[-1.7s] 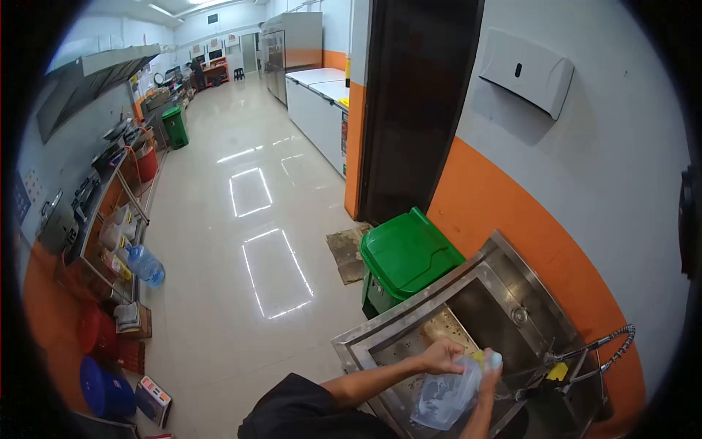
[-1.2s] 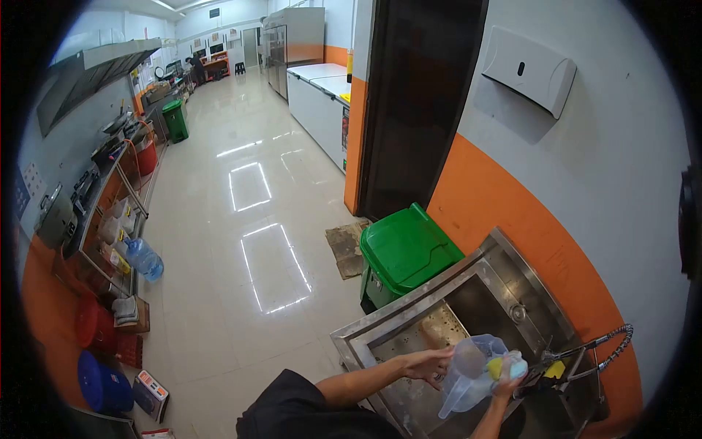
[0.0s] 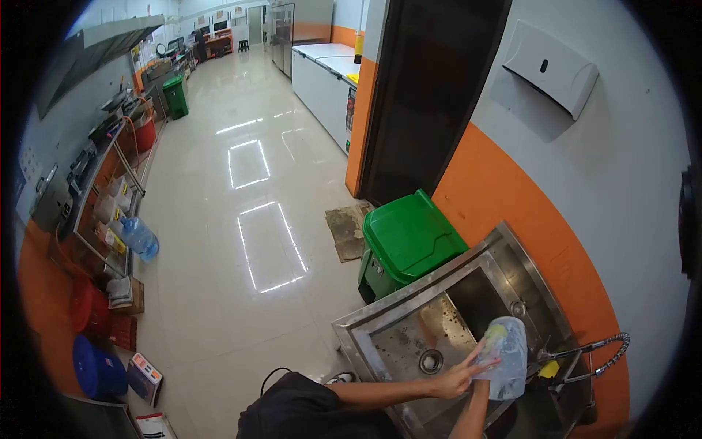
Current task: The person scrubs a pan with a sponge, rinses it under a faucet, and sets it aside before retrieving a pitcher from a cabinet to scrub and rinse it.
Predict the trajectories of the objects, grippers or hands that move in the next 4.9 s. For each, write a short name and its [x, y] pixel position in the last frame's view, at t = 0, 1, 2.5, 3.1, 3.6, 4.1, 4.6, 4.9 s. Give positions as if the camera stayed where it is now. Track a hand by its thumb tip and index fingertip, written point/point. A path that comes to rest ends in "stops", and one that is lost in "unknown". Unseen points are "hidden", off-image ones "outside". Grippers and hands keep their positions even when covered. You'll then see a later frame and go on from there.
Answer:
translucent plastic pitcher: [503, 358] [486, 344] [513, 351] [538, 347] [506, 364] [502, 356] [531, 363] [502, 347]
soapy yellow sponge: [497, 333] [468, 330] hidden [518, 358] [511, 362] [504, 366] [496, 369] [485, 366]
left hand: [465, 374]/[497, 357] [475, 336]/[480, 335] [479, 355]/[504, 339] [493, 366]/[518, 342] [488, 343]/[497, 342] [485, 336]/[498, 337] [509, 345]/[518, 342] [471, 357]/[477, 354]
right hand: [467, 356]/[481, 340] [475, 349]/[476, 338] [487, 341]/[492, 334] [507, 365]/[517, 355] [493, 350]/[497, 345] [478, 356]/[481, 343] [482, 382]/[489, 373] [475, 381]/[478, 371]

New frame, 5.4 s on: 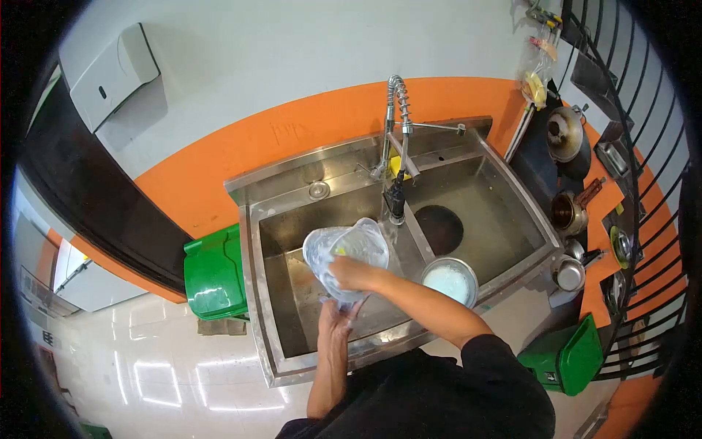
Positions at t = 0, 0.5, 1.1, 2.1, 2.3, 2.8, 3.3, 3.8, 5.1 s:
translucent plastic pitcher: [347, 255] [342, 249] [311, 251] [328, 310] [316, 307] [350, 311] [360, 276] [354, 277] [364, 297]
soapy yellow sponge: [341, 254] [311, 218] [367, 274] [360, 259] [422, 261] [436, 283] stops
black faucet spray nozzle on a spring hose: [396, 201] [396, 201] [396, 201] [396, 201] [396, 201] [395, 198] [368, 226] [372, 235] [369, 240]
left hand: [337, 288]/[342, 279] [338, 288]/[333, 279] [297, 287]/[290, 284] [296, 321]/[297, 318] [293, 316]/[295, 311] [345, 299]/[350, 294] [379, 298]/[378, 297] [377, 284]/[376, 277] [367, 285]/[356, 280]
right hand: [337, 276]/[332, 267] [321, 257]/[317, 242] [377, 257]/[364, 252] [358, 268]/[364, 259] [405, 269]/[415, 262] [385, 203]/[398, 190] [369, 192]/[365, 207] [374, 201]/[373, 216] [374, 201]/[376, 217]

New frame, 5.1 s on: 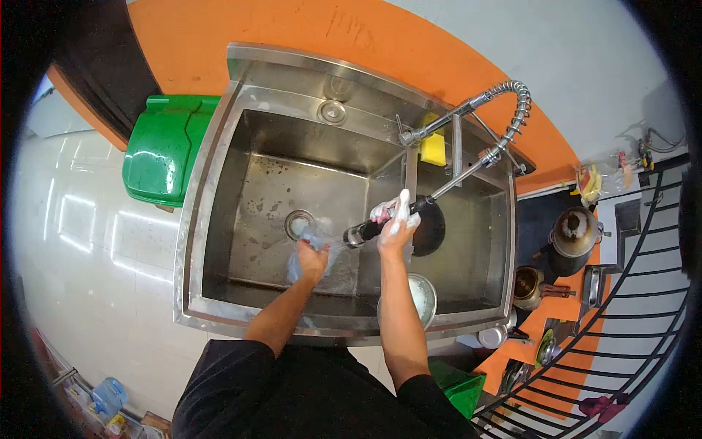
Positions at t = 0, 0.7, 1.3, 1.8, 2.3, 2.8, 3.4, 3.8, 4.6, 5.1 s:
translucent plastic pitcher: [315, 259] [323, 262] [338, 272] [338, 266] [331, 267] [325, 251] [322, 245] [322, 273] [325, 267] [327, 269]
black faucet spray nozzle on a spring hose: [371, 228] [375, 237] [358, 242] [373, 238] [355, 252] [367, 250] [365, 240] [363, 248] [376, 253] [373, 252]
left hand: [325, 248]/[316, 235] [322, 246]/[316, 251] [321, 247]/[330, 250] [340, 249]/[342, 258] [335, 255]/[329, 259] [321, 260]/[316, 265] [316, 252]/[309, 257] [332, 251]/[334, 246] [313, 238]/[318, 234] [332, 243]/[332, 259]
right hand: [406, 189]/[394, 207] [415, 196]/[398, 217] [402, 197]/[382, 214] [415, 200]/[397, 218] [401, 203]/[383, 227] [408, 209]/[392, 228] [402, 203]/[391, 216] [396, 201]/[383, 221] [401, 214]/[391, 224] [403, 206]/[392, 221]

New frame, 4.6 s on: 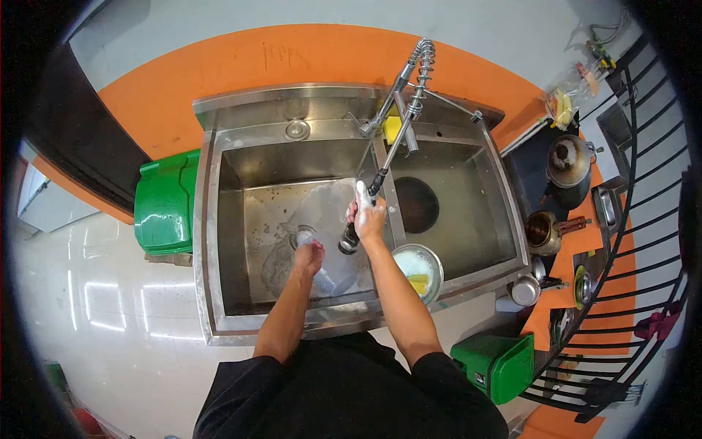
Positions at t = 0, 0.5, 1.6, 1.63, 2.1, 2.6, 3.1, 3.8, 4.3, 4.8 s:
translucent plastic pitcher: [329, 264] [330, 263] [318, 241] [319, 240] [303, 241] [302, 247] [302, 248] [310, 242] [300, 234] [297, 219]
black faucet spray nozzle on a spring hose: [354, 228] [348, 226] [359, 220] [358, 222] [356, 220] [335, 226] [336, 224] [355, 221] [354, 208] [356, 213]
left hand: [311, 241]/[314, 236] [327, 240]/[331, 253] [322, 250]/[320, 267] [322, 250]/[321, 267] [302, 256]/[294, 262] [296, 265]/[293, 263] [299, 256]/[293, 256] [296, 258]/[294, 242] [291, 251]/[298, 245] [292, 242]/[296, 235]
right hand: [363, 186]/[359, 199] [358, 178]/[356, 195] [371, 178]/[366, 193] [371, 179]/[364, 194] [362, 174]/[359, 189] [354, 169]/[346, 192] [359, 178]/[349, 198] [368, 180]/[362, 195] [356, 169]/[354, 173] [366, 156]/[357, 182]

